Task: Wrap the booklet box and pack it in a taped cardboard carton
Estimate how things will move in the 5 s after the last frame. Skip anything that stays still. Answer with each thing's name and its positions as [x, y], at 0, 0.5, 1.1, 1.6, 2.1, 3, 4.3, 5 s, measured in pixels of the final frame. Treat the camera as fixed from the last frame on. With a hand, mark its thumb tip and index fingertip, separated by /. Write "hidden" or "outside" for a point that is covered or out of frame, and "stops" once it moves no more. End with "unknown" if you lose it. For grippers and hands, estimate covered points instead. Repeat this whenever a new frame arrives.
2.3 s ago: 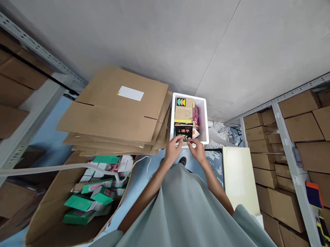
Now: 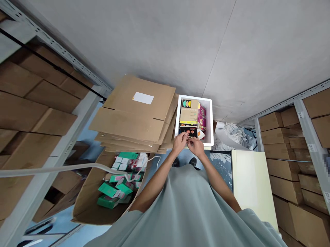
tan booklet box with colorful logo: [189, 110] [189, 110] [189, 110] [189, 110] [189, 110] [189, 111] [208, 135] [255, 207]
left hand: [187, 134]/[189, 135] [186, 133]/[189, 135] [186, 134]/[188, 135] [166, 140]/[172, 142] [173, 138]/[177, 139] unknown
right hand: [189, 143]/[187, 143] [187, 142]/[186, 143] [188, 142]/[187, 142] [190, 138]/[190, 138] [191, 130]/[191, 127] [193, 132]/[194, 127] [221, 147]/[212, 140] [267, 224]/[259, 211]

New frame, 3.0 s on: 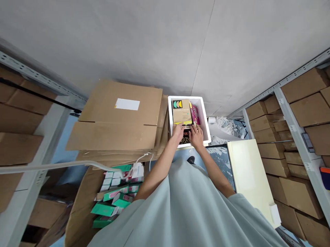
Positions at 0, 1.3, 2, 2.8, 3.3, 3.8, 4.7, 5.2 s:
tan booklet box with colorful logo: [181, 111] [206, 133] [258, 189] [281, 178] [286, 173] [285, 167] [289, 178] [290, 182]
right hand: [190, 132]/[190, 127] [221, 142]/[211, 136] [269, 200]/[260, 191] [283, 186]/[282, 182] [297, 180]/[288, 179] [292, 175]/[285, 176] [302, 187]/[290, 182] [301, 192]/[300, 189]

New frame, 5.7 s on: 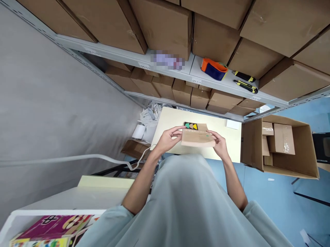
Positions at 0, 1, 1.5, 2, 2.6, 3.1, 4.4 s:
tan booklet box with colorful logo: [197, 135] [190, 134] [171, 127] [168, 116] stops
translucent white wrapping sheet: hidden hidden hidden [175, 136] [176, 138] [176, 140] [197, 142]
left hand: [185, 134]/[186, 130] [180, 134]/[183, 128] [163, 130]/[165, 125] [160, 120]/[163, 117] [154, 134]/[155, 134] [152, 139]/[152, 140] [190, 146]/[190, 142]
right hand: [207, 138]/[206, 133] [202, 135]/[201, 134] [174, 127]/[178, 126] unknown

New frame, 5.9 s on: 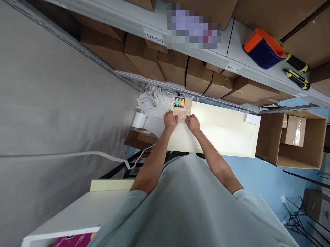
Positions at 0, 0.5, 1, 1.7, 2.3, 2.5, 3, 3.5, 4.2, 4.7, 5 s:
tan booklet box with colorful logo: [182, 108] [189, 109] [231, 134] [240, 138] [241, 139] [243, 139] [244, 139] [241, 137] [228, 136] [227, 137] [239, 140]
translucent white wrapping sheet: [209, 136] [209, 136] [209, 136] [209, 136] [213, 136] [213, 135] [217, 136] [213, 137] [210, 135] [212, 135] [224, 138]
left hand: [176, 116]/[174, 112] [182, 112]/[182, 109] [221, 138]/[220, 136] [233, 142]/[231, 141] [236, 144]/[234, 140] [238, 146]/[237, 140] [238, 148]/[239, 142] [236, 140]/[233, 140] [218, 137]/[218, 133] [219, 136]/[219, 132] [228, 137]/[227, 133]
right hand: [188, 119]/[186, 118] [191, 121]/[190, 117] [235, 142]/[232, 139] [243, 145]/[242, 143] [247, 143]/[245, 143] [248, 143]/[246, 143] [250, 143]/[248, 143] [237, 145]/[235, 145] [231, 138]/[232, 136] unknown

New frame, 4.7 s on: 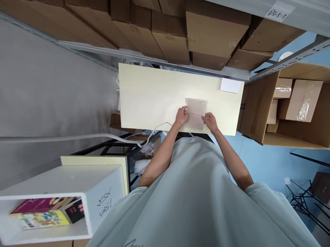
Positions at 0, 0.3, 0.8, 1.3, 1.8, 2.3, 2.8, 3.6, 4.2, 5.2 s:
tan booklet box with colorful logo: [195, 113] [205, 115] [200, 114] [195, 114] [195, 116] [189, 122] [189, 122] [195, 115] stops
translucent white wrapping sheet: [178, 113] [187, 113] [192, 113] [193, 114] [193, 116] [188, 123] [188, 123] [193, 116] [192, 117] [193, 115]
yellow and black utility knife: outside outside outside outside outside outside outside [204, 114] [196, 110] [186, 108]
left hand: [187, 113]/[189, 108] [198, 114]/[199, 109] [195, 115]/[198, 114] [184, 116]/[187, 113] [187, 114]/[188, 109] [212, 46]/[217, 27] [208, 42]/[214, 29] [185, 114]/[185, 112] [184, 114]/[186, 112] [184, 101]/[182, 103]

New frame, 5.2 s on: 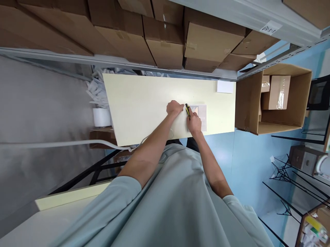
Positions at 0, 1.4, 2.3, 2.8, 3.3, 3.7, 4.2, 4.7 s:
tan booklet box with colorful logo: [199, 117] [199, 117] [199, 117] [199, 117] [197, 118] [206, 119] [223, 119] [205, 120]
translucent white wrapping sheet: [197, 118] [197, 121] [197, 121] [197, 121] [198, 119] [206, 121] [223, 120] [205, 120]
yellow and black utility knife: [189, 113] [191, 143] outside outside stops
left hand: [183, 106]/[182, 108] [183, 107]/[182, 109] [249, 42]/[253, 34] [192, 108]/[191, 104] [194, 125]/[190, 120] [198, 119]/[192, 117] [212, 119]/[206, 116] [202, 123]/[200, 118]
right hand: [189, 117]/[189, 106] [194, 148]/[190, 138] [261, 2]/outside [233, 54]/[232, 43] unknown

